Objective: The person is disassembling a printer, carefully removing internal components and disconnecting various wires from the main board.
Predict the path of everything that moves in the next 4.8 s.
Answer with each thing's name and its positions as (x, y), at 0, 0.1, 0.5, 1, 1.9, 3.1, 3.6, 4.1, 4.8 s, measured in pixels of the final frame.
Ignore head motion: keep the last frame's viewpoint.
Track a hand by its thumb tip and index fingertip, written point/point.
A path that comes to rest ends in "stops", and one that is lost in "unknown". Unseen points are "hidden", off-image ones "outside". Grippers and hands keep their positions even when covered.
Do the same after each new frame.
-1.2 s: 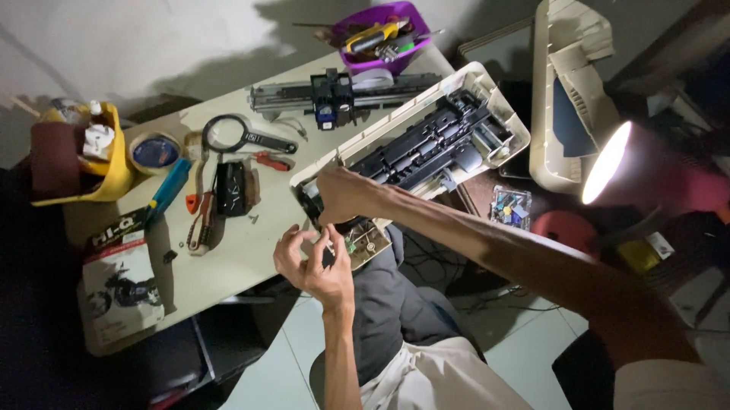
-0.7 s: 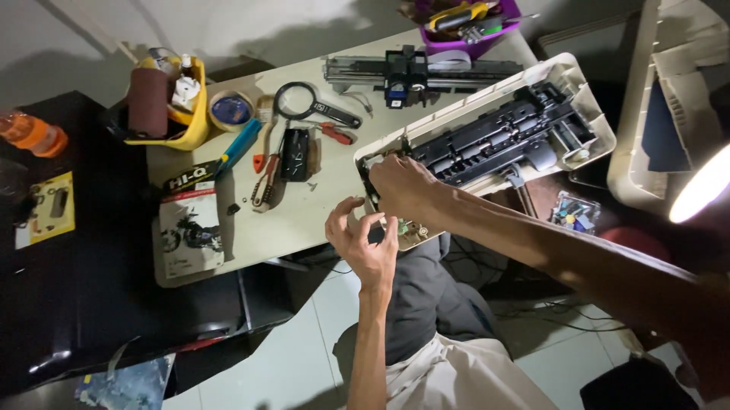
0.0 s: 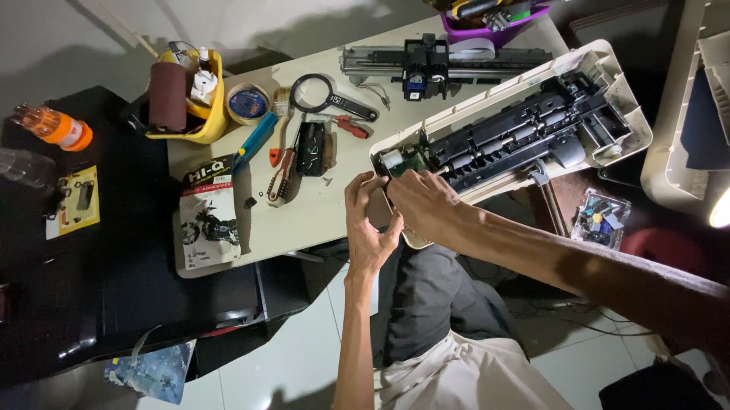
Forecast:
left hand: (398, 211)/(385, 180) (399, 213)/(387, 180) (404, 209)/(381, 158) (407, 208)/(380, 156) (409, 207)/(381, 158) (428, 217)/(386, 149) (424, 212)/(382, 145) (422, 215)/(385, 152) (422, 212)/(389, 155)
right hand: (396, 205)/(406, 211) (392, 200)/(402, 209) (401, 217)/(414, 214) (405, 207)/(417, 204) (414, 199)/(412, 191) (406, 190)/(407, 179) (405, 182)/(402, 176) (408, 188)/(412, 176) (412, 191)/(410, 191)

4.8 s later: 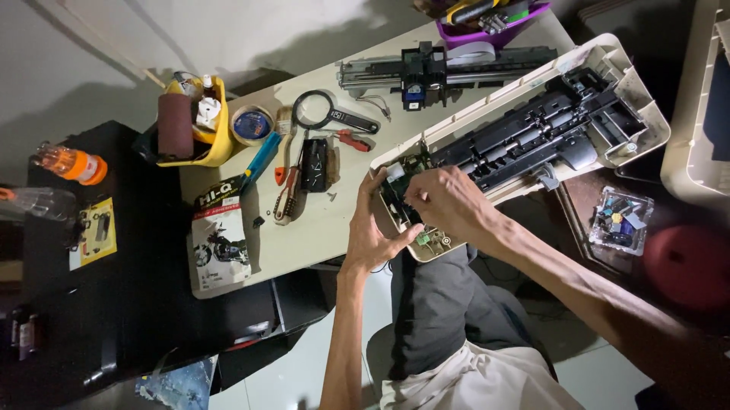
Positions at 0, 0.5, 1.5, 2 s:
right hand: (415, 204)/(414, 203) (415, 204)/(411, 204) (440, 177)/(410, 193) (419, 224)/(399, 217)

